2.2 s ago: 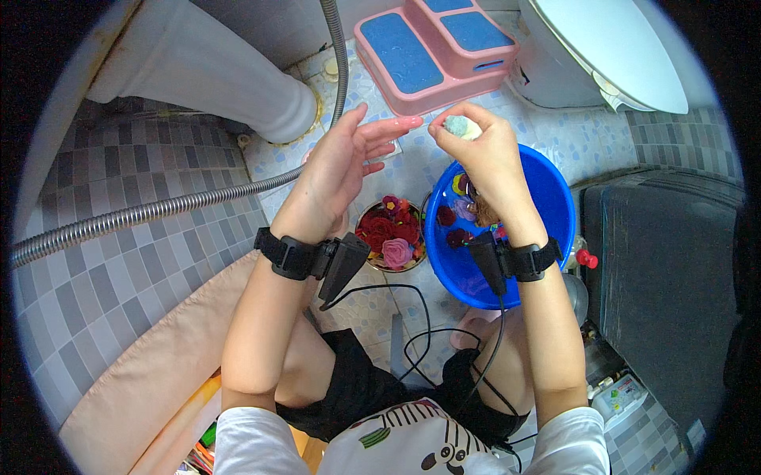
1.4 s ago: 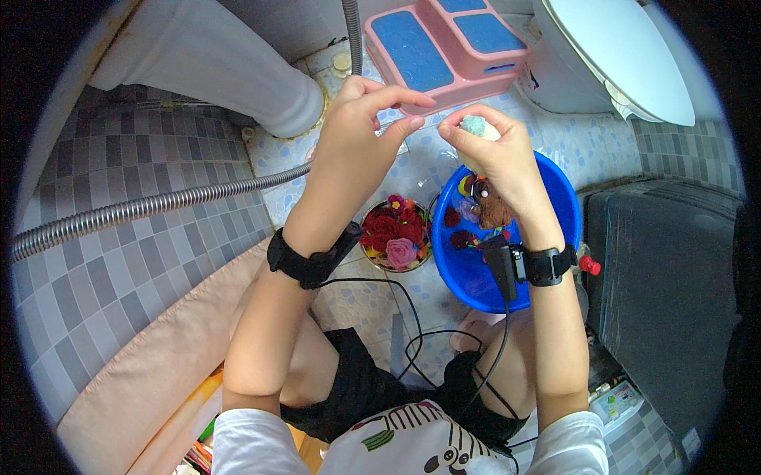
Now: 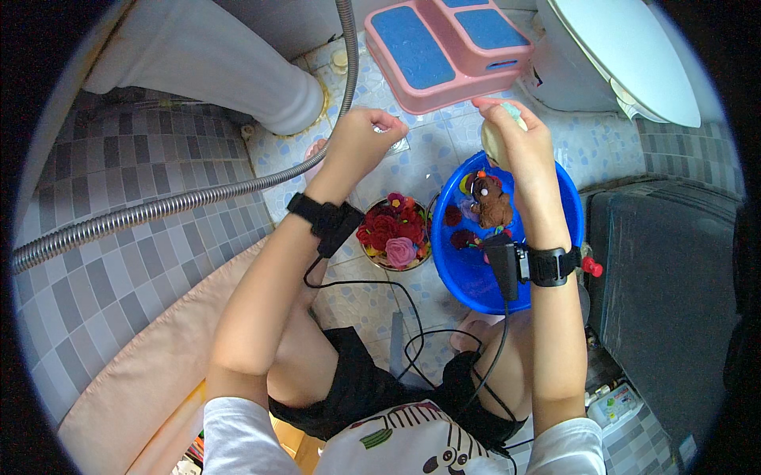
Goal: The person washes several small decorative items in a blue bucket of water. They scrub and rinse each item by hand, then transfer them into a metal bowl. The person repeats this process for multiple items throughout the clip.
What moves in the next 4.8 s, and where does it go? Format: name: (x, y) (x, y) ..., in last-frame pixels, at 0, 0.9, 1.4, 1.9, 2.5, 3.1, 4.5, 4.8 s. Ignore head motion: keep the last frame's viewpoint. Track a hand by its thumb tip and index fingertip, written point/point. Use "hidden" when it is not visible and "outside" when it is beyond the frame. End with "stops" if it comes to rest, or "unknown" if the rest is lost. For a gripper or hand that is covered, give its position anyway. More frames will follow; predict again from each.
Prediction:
cream plush perfume-bottle ornament: (499, 137) (488, 145) (480, 158) (476, 159) (502, 154) (495, 159) (507, 176) (512, 173)
left hand: (404, 131)/(395, 129) (402, 156)/(396, 156) (385, 171)/(390, 165) (378, 153)/(379, 154) (412, 128)/(420, 119) (440, 132)/(428, 122) (398, 175)/(398, 172) (387, 173)/(393, 165)
right hand: (487, 105)/(475, 104) (479, 113)/(459, 114) (467, 124)/(447, 119) (462, 131)/(442, 132) (492, 116)/(448, 117) (486, 124)/(446, 125) (502, 142)/(471, 144) (506, 138)/(477, 141)

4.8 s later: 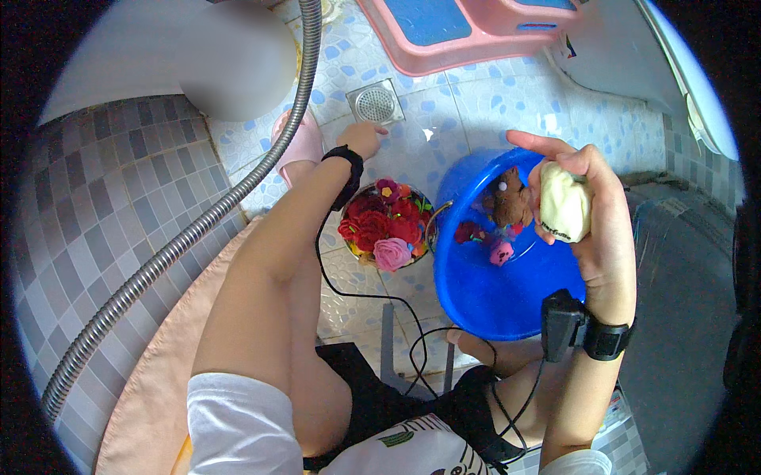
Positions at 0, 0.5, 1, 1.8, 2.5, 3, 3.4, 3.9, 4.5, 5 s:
cream plush perfume-bottle ornament: (564, 202) (554, 200) (550, 198) (496, 211) (488, 199) (421, 128) (430, 104) (460, 126) (481, 209) (479, 214)
left hand: (376, 146)/(384, 136) (371, 150)/(380, 143) (383, 132)/(379, 127) (399, 106)/(418, 133) (396, 111)/(413, 125) (432, 121)/(434, 122) (432, 119)/(426, 112) (407, 131)/(414, 114) (401, 106)/(417, 123) (390, 114)/(402, 126)
right hand: (566, 150)/(515, 138) (556, 148)/(506, 140) (549, 145)/(500, 141) (481, 191)/(479, 193) (480, 176)/(479, 182) (386, 92)/(416, 115) (410, 89)/(427, 111) (427, 77)/(432, 100) (469, 193)/(471, 192) (473, 206)/(468, 196)

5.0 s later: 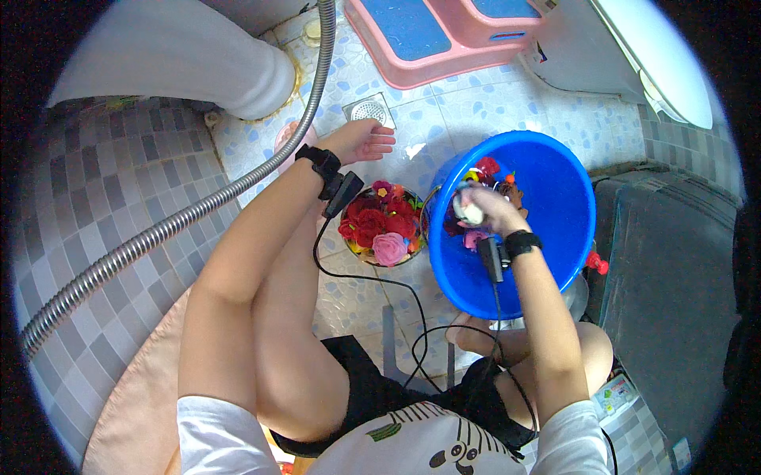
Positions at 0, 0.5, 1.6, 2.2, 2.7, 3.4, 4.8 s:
cream plush perfume-bottle ornament: (468, 209) (424, 138) (415, 108) (407, 111) (361, 111) hidden (584, 247)
left hand: (383, 123)/(394, 134) (425, 131)/(429, 123) (394, 111)/(394, 112) (390, 131)/(391, 122) (416, 129)/(428, 115) (382, 152)/(395, 108) (514, 218)/(520, 211)
right hand: (462, 202)/(457, 194) (383, 101)/(400, 124) (382, 106)/(386, 94) (372, 88)/(394, 114) (348, 122)/(366, 113) (380, 103)/(394, 115) (603, 190)/(588, 212)

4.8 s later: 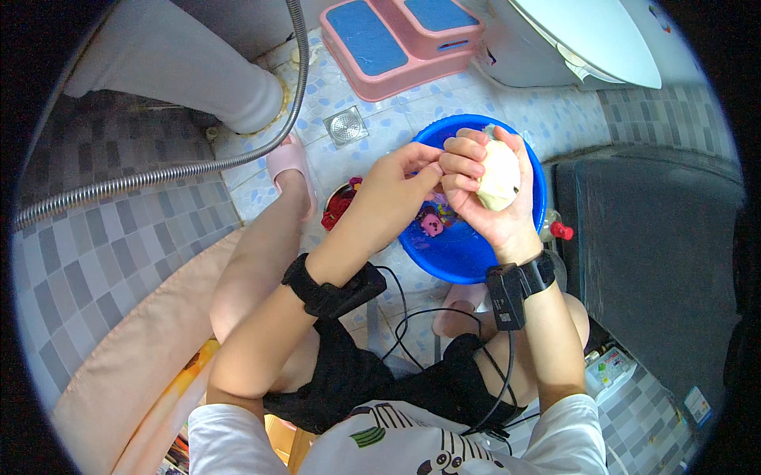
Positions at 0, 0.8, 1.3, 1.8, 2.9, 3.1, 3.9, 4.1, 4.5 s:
cream plush perfume-bottle ornament: (499, 173) (537, 188) (490, 181) (448, 173) (366, 214) stops
left hand: (440, 164)/(449, 163) (472, 169)/(475, 152) (459, 162)/(461, 171) (465, 183)/(439, 145) (366, 222)/(355, 208) (365, 222)/(356, 207) (366, 209)/(349, 204) (374, 208)/(356, 196) (447, 208)/(444, 197)
right hand: (505, 127)/(492, 144) (543, 143)/(531, 161) (500, 136)/(468, 139) (503, 134)/(444, 135) (462, 155)/(430, 165) (472, 158)/(438, 169) (494, 157)/(464, 170) (498, 166)/(482, 170) (472, 166)/(473, 168)

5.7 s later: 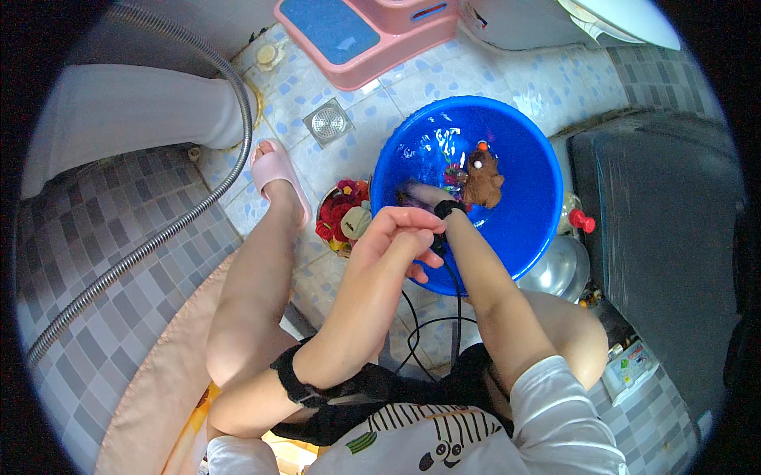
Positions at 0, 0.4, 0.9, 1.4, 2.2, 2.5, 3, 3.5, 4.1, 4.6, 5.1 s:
bunch of pink, red and yellow fabric flowers: hidden (424, 209) (455, 246) (454, 232) (430, 212) (423, 209) (422, 212) (417, 213) stops
left hand: (424, 231)/(435, 223) (414, 221)/(414, 213) (425, 174)/(451, 181) (432, 172)/(456, 175) (421, 172)/(421, 200) (413, 179)/(417, 205) (419, 183)/(426, 206) (415, 179)/(423, 201) (420, 177)/(420, 202) stops
right hand: (397, 189)/(398, 200) (408, 179)/(407, 187) (445, 176)/(424, 183) (437, 179)/(438, 157) (440, 167)/(439, 178) (457, 168)/(480, 154) (427, 193)/(435, 187) (431, 234)/(439, 229) (450, 153)/(446, 142) (429, 184)/(430, 164) (445, 201)/(443, 184)

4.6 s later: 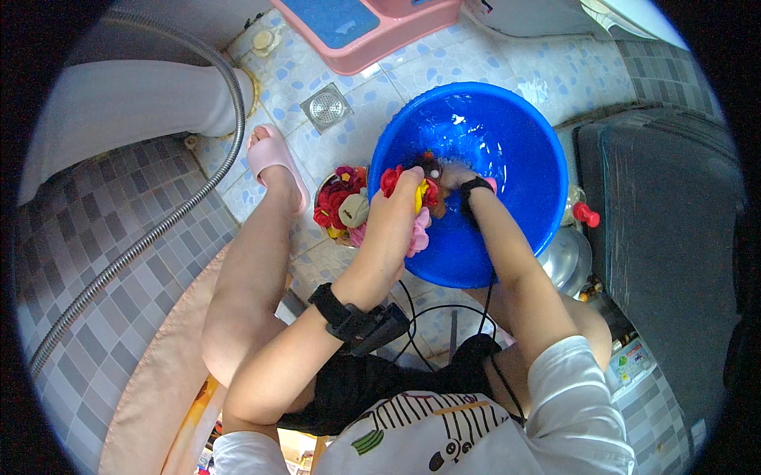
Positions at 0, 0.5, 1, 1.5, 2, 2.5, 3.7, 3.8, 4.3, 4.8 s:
bunch of pink, red and yellow fabric flowers: (413, 202) (414, 203) (411, 200) (414, 200) (416, 203) (434, 213) (460, 205) stops
bunch of small ornaments with green-stemmed lilac flower: hidden hidden hidden (470, 207) (496, 198) (464, 203) (482, 181) (481, 180) (482, 187) (481, 190)
left hand: (422, 167)/(421, 193) (421, 165)/(424, 190) (418, 162)/(422, 188) (424, 159)/(427, 185) (418, 168)/(421, 197) (429, 167)/(457, 183) (472, 194)/(458, 197) (470, 194)/(457, 201) (470, 200)/(458, 204) (469, 203)/(457, 208)
right hand: (431, 171)/(431, 150) (446, 188)/(445, 170) (456, 206)/(452, 191) (477, 219)/(480, 215) (487, 208)/(486, 198) (444, 197)/(448, 187) (487, 189)/(465, 195) (487, 192)/(466, 196) stops

